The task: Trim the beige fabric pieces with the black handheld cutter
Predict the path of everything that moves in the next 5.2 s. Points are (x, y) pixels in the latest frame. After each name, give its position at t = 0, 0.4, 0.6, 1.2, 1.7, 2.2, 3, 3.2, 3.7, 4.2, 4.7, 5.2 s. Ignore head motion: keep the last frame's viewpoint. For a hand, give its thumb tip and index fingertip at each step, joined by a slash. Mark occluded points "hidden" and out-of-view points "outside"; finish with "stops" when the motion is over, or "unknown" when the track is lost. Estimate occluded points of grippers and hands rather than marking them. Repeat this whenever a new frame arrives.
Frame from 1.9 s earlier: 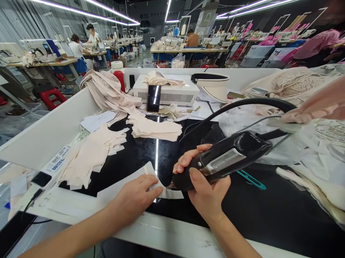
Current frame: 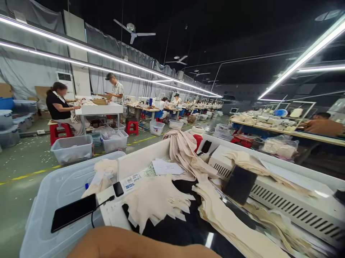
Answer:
beige fabric piece: hidden outside (238, 246) (243, 238) (245, 240) (244, 239) (246, 245) (243, 242) (245, 244) (240, 238) (242, 235) (242, 235)

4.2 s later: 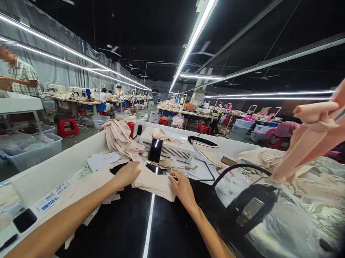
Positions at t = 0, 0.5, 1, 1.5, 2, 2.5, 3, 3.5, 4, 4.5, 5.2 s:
black handheld cutter: (251, 209) (251, 209) (251, 209) (251, 209) (251, 209) (251, 209) (251, 209) (251, 209) (243, 229) (209, 237) (196, 242)
beige fabric piece: hidden (86, 197) (89, 194) (124, 209) (127, 223) (123, 229) (139, 232) (139, 226) stops
left hand: (138, 170)/(138, 164) (100, 173)/(97, 180) (106, 165)/(103, 170) (133, 191)/(129, 195) (141, 205)/(135, 211) (137, 203)/(129, 212) (142, 257)/(137, 251) outside/(145, 254) outside/(145, 257) outside outside
right hand: (167, 176)/(169, 174) (160, 189)/(156, 190) (148, 195)/(148, 196) (142, 200)/(135, 199) (138, 222)/(135, 220) (127, 254)/(131, 257) (164, 218)/(151, 213) (145, 243)/(138, 238) (217, 214)/(240, 197) (184, 225)/(214, 208) (177, 238)/(205, 216)

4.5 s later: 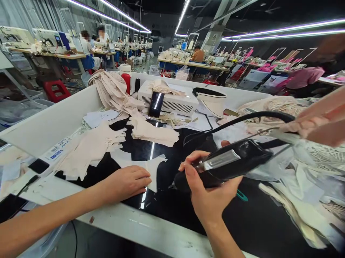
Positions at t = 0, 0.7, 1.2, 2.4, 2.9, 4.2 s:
black handheld cutter: (224, 163) (217, 172) (217, 170) (217, 170) (220, 166) (214, 170)
left hand: (147, 189)/(150, 184) (153, 188)/(151, 192) (155, 185)/(154, 187) (152, 187)/(157, 192) (151, 185)/(157, 192) (149, 184)/(156, 193)
right hand: (185, 160)/(220, 144) (179, 169)/(209, 151) (176, 168)/(207, 150) (177, 167)/(204, 149) (179, 162)/(206, 145) (173, 168)/(200, 151)

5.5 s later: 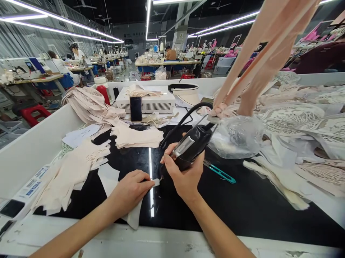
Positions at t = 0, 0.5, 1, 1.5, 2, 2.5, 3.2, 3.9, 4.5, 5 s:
black handheld cutter: (189, 148) (189, 148) (188, 146) (185, 144) (185, 144) (185, 144) (187, 143) (188, 145) (196, 151) (185, 146)
beige fabric piece: (124, 195) (124, 195) (124, 195) (124, 195) (125, 196) (125, 196) (125, 196) (124, 196) (131, 199) (133, 198)
left hand: (150, 185)/(155, 185) (149, 186)/(157, 185) (147, 185)/(157, 182) (147, 184)/(158, 182) (147, 185)/(156, 181) (147, 185)/(157, 180) (146, 186)/(159, 181) (147, 186)/(159, 180) (145, 190)/(151, 189) (148, 189)/(153, 189)
right hand: (162, 153)/(181, 146) (163, 153)/(180, 145) (164, 150)/(181, 145) (161, 148)/(177, 142) (162, 148)/(179, 142) (161, 149)/(178, 141) (163, 146)/(180, 139) (165, 151)/(180, 146) (168, 154)/(189, 139) (159, 150)/(178, 135)

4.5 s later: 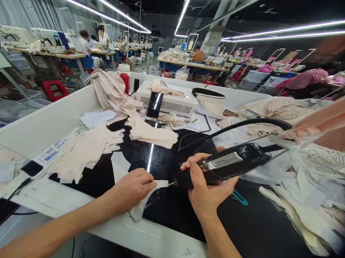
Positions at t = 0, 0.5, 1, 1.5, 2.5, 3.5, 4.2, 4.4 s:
black handheld cutter: (224, 164) (212, 156) (221, 158) (221, 164) (228, 176) (238, 187) (206, 162) (204, 159)
beige fabric piece: (135, 190) (132, 188) (132, 188) (132, 188) (132, 183) stops
left hand: (150, 186)/(156, 186) (153, 186)/(158, 187) (152, 187)/(157, 187) (153, 186)/(158, 187) (139, 189)/(151, 182) (157, 221)/(157, 193) (160, 221)/(156, 194) (161, 220)/(157, 194)
right hand: (188, 159)/(217, 149) (180, 152)/(206, 142) (188, 152)/(215, 143) (186, 159)/(213, 147) (188, 166)/(221, 155) (189, 175)/(224, 163) (173, 159)/(199, 146) (171, 156)/(197, 143)

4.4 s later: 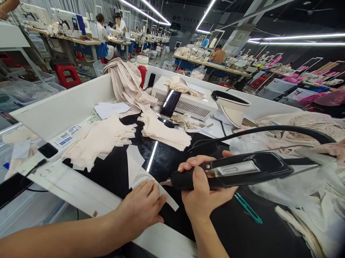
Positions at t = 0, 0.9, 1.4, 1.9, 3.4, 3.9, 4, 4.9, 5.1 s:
black handheld cutter: (233, 171) (226, 167) (252, 175) (265, 188) (272, 203) (275, 204) (275, 205) (252, 183) (249, 179)
beige fabric piece: (143, 179) (143, 179) (146, 188) (146, 188) (144, 183) stops
right hand: (191, 160)/(225, 152) (186, 159)/(219, 150) (203, 162)/(241, 155) (210, 172)/(253, 167) (214, 183)/(250, 174) (215, 184)/(254, 173) (214, 184)/(254, 174) (206, 170)/(239, 161) (205, 166)/(236, 157)

